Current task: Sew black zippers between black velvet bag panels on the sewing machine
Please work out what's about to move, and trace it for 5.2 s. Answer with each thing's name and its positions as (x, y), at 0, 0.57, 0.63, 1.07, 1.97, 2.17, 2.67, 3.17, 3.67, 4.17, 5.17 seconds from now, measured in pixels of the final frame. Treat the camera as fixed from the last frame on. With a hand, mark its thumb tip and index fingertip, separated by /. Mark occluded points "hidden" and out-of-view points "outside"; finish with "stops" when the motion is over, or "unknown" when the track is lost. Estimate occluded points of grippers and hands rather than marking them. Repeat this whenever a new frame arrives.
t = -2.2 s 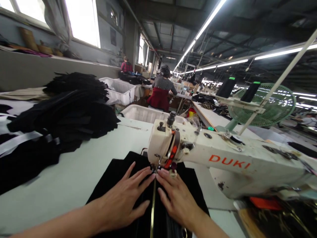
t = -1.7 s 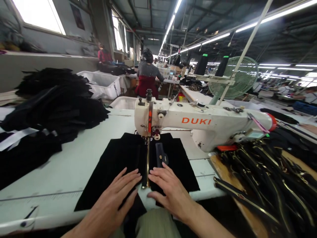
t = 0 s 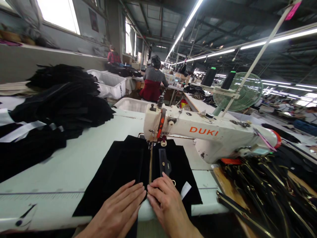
black velvet panel pair joined by zipper: (147, 172) (148, 167) (148, 165) (146, 154) (141, 143) (140, 142) (141, 142) (140, 142) (139, 142) (140, 140) (140, 137)

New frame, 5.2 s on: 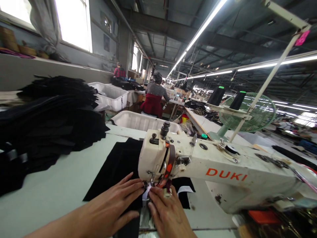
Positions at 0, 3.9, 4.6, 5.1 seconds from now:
black velvet panel with leather trim and white label: hidden hidden (88, 221) (111, 224)
right hand: (151, 202)/(146, 192) outside (155, 219)/(144, 207) (145, 229)/(141, 213)

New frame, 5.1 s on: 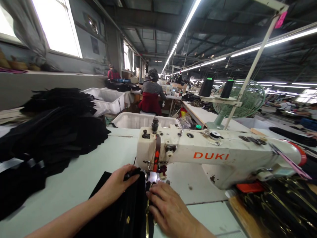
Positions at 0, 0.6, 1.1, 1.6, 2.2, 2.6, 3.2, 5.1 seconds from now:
black velvet panel with leather trim and white label: (121, 208) (114, 201) (113, 205) (116, 202) (117, 200) (118, 196) (115, 196) (104, 226)
black zipper with gold teeth: (149, 215) (149, 214) (152, 210) (151, 211) (151, 208) (151, 206) (152, 207) hidden
left hand: (137, 177)/(139, 174) (139, 205)/(149, 187) (139, 206)/(151, 190) (140, 208)/(151, 189) (144, 211)/(151, 187) (143, 210)/(151, 185) (144, 202)/(149, 184) outside/(135, 237)
right hand: (149, 208)/(145, 196) (146, 212)/(146, 198) outside (151, 202)/(147, 190) (149, 202)/(147, 189) (148, 200)/(146, 188) (150, 194)/(148, 182) unknown

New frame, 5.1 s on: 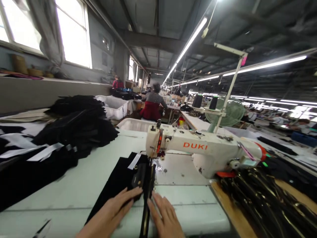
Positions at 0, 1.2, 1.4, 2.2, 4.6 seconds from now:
black velvet panel with leather trim and white label: (123, 185) (126, 184) (124, 189) (124, 189) (127, 173)
black zipper with gold teeth: hidden (156, 196) (152, 197) (152, 194) (152, 179)
left hand: (132, 204)/(142, 194) (127, 214)/(148, 198) (128, 222)/(150, 206) (130, 222)/(148, 207) (140, 206)/(153, 194)

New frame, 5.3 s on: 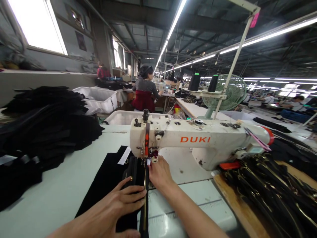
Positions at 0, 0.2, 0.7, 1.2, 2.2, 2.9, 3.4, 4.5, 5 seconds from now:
black velvet panel with leather trim and white label: (111, 182) (109, 186) (114, 184) (108, 185) (115, 163) (117, 157) (115, 156) hidden hidden
black zipper with gold teeth: (145, 195) (144, 199) (143, 197) (144, 191) (143, 176) (144, 173) (143, 175) hidden hidden
plain black velvet panel: hidden hidden hidden hidden hidden hidden hidden (25, 123) (49, 180)
left hand: (134, 235)/(150, 203) (135, 236)/(149, 205) (137, 229)/(149, 202) (129, 237)/(147, 203) (134, 197)/(147, 177) (133, 191)/(141, 171) (134, 189)/(143, 170) (24, 120)/(17, 120) (76, 159)/(71, 169)
right hand: (151, 166)/(149, 164) (152, 166)/(150, 163) (146, 158)/(148, 157) (154, 181)/(143, 178) (151, 184)/(142, 187) (153, 184)/(141, 175) (152, 182)/(141, 173) unknown

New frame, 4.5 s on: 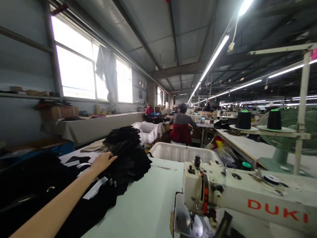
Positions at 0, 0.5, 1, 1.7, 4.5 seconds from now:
plain black velvet panel: (121, 155) (128, 207) (143, 223) outside outside
left hand: (122, 154)/(119, 153) (142, 192)/(139, 201) unknown

